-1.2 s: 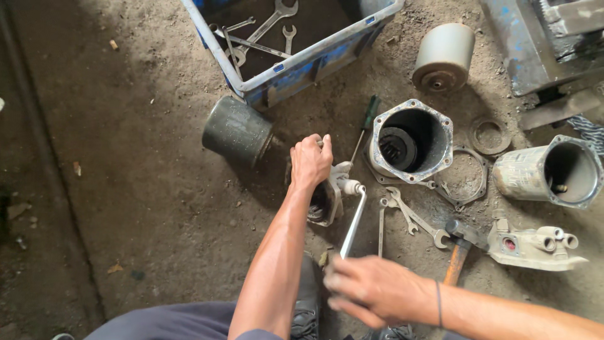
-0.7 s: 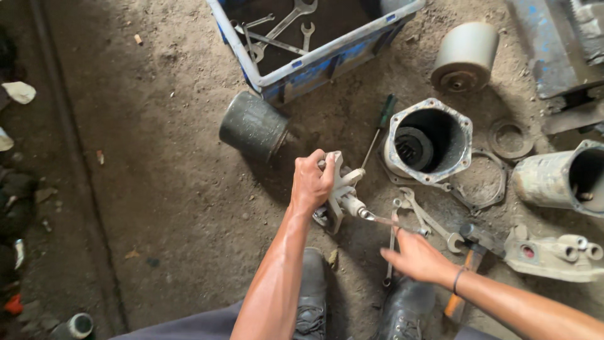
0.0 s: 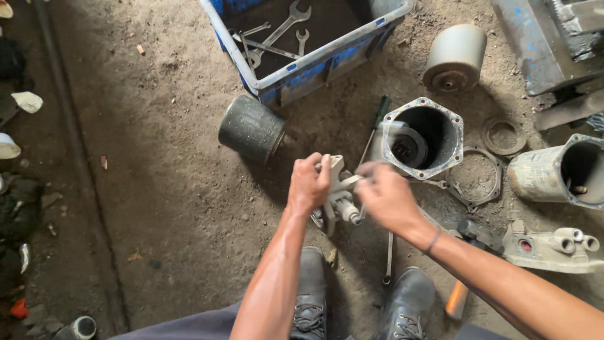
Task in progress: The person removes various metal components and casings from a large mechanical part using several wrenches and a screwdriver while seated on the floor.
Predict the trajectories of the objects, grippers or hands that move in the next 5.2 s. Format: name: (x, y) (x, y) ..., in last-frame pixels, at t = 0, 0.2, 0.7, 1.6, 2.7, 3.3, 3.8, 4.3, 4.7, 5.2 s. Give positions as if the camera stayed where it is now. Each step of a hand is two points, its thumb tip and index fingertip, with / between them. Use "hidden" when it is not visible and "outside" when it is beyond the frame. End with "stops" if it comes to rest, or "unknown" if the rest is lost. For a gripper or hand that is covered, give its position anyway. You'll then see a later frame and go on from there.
long silver offset ring wrench: (376, 175) (324, 226) (396, 207) (381, 246) (351, 257) (385, 169) (368, 256) (371, 175) (359, 259) (347, 185)
left hand: (328, 154)/(323, 166) (330, 147)/(325, 162) (330, 150)/(324, 163) (337, 152)/(330, 165) (337, 152)/(331, 165) (335, 156)/(328, 169) (335, 153)/(329, 164) (340, 159)/(333, 170) stops
right hand: (360, 184)/(363, 175) (323, 250)/(310, 222) (400, 229)/(411, 221) (395, 285)/(383, 269) (352, 299)/(345, 280) (376, 175)/(372, 170) (377, 292)/(363, 272) (367, 204)/(364, 175) (368, 302)/(348, 280) (364, 224)/(351, 192)

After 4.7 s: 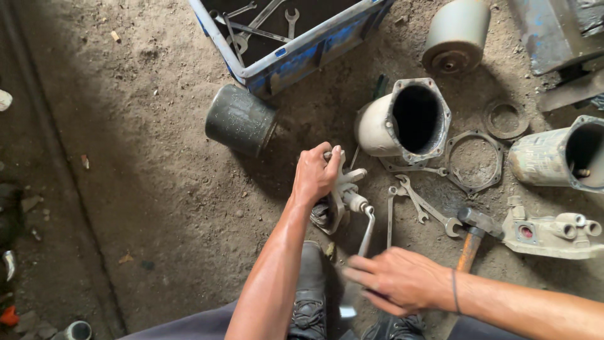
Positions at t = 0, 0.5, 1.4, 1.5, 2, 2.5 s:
long silver offset ring wrench: (361, 253) (348, 179) (338, 252) (377, 244) (410, 224) (474, 251)
right hand: (371, 296)/(351, 274) (366, 219)/(352, 186) (373, 259)/(347, 234) (399, 271)/(371, 248) (373, 222)/(372, 208) (431, 217)/(434, 231)

